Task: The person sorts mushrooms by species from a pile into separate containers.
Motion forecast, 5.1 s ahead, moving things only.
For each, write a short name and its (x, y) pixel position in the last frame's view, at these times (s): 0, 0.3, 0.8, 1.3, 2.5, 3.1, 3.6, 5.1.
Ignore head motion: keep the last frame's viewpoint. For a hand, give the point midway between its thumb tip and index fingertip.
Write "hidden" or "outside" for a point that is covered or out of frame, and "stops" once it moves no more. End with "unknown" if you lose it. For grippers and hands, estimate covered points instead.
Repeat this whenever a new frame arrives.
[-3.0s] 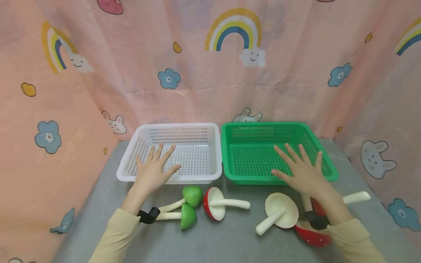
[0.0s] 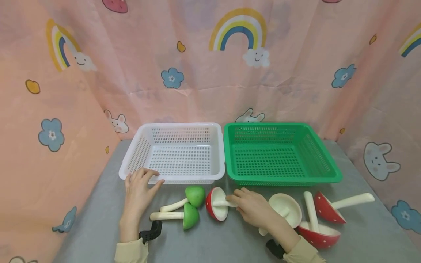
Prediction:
small red-capped toy mushroom: (222, 203) (223, 204) (223, 203) (221, 199) (199, 164) (194, 161) (193, 166) (196, 166)
right hand: (238, 203) (238, 204) (240, 203) (240, 197) (217, 164) (209, 159) (207, 164) (226, 172)

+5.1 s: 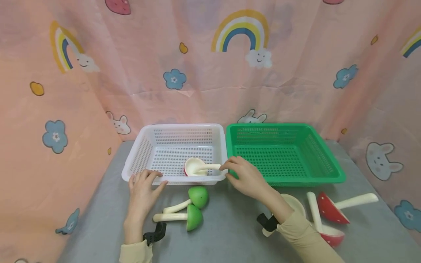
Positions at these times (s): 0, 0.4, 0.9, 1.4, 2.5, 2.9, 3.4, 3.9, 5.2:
medium red-capped toy mushroom: (288, 212) (288, 212) (288, 212) (288, 212) (283, 210) (281, 210) (273, 208) (259, 203) (227, 182)
right hand: (229, 173) (245, 181) (265, 197) (271, 211) (274, 221) (273, 218) (265, 210) (259, 203) (234, 177)

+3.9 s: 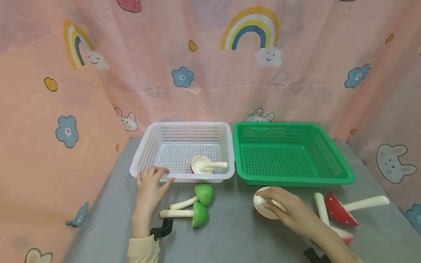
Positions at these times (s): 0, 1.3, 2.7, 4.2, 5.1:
medium red-capped toy mushroom: (267, 202) (235, 180) (215, 145) (205, 148) (205, 148)
right hand: (266, 202) (241, 176) (221, 133) (220, 137) (253, 156)

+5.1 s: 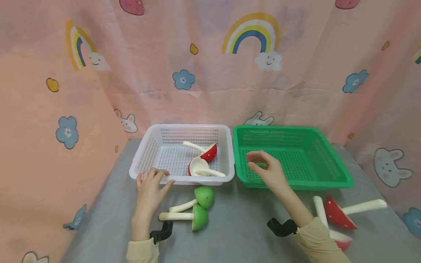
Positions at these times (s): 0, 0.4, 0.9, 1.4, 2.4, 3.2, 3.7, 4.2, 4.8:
long-stemmed red-capped toy mushroom: (347, 210) (347, 210) (347, 210) (347, 210) (347, 210) (351, 209) (357, 205) (365, 199) (320, 178)
right hand: (253, 158) (275, 169) (308, 182) (353, 191) (380, 207) (378, 201) unknown

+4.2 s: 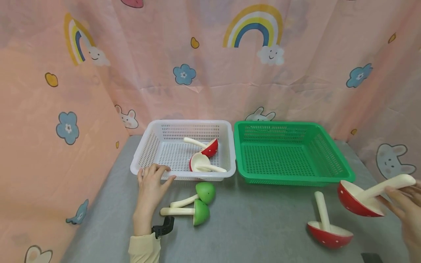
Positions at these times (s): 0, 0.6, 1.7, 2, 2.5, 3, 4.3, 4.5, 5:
long-stemmed red-capped toy mushroom: (368, 195) (322, 175) (252, 147) (237, 145) (209, 144) (184, 151) (177, 163) stops
right hand: (398, 181) (343, 160) (266, 128) (249, 126) (220, 129) (195, 136) (195, 148) (201, 152) (229, 154)

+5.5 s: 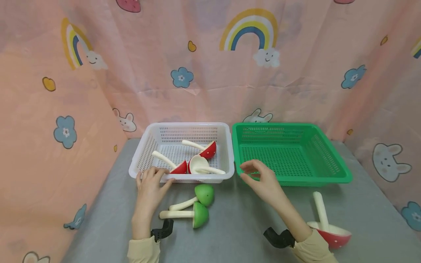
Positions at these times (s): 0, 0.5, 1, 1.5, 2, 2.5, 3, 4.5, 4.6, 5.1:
large red-capped toy mushroom: (326, 227) (326, 227) (326, 227) (326, 227) (326, 227) (324, 225) (324, 224) (285, 204) (281, 201) (255, 184)
right hand: (246, 170) (274, 179) (299, 185) (319, 191) (326, 198) (326, 202) (326, 202) (284, 185) (280, 182) (256, 167)

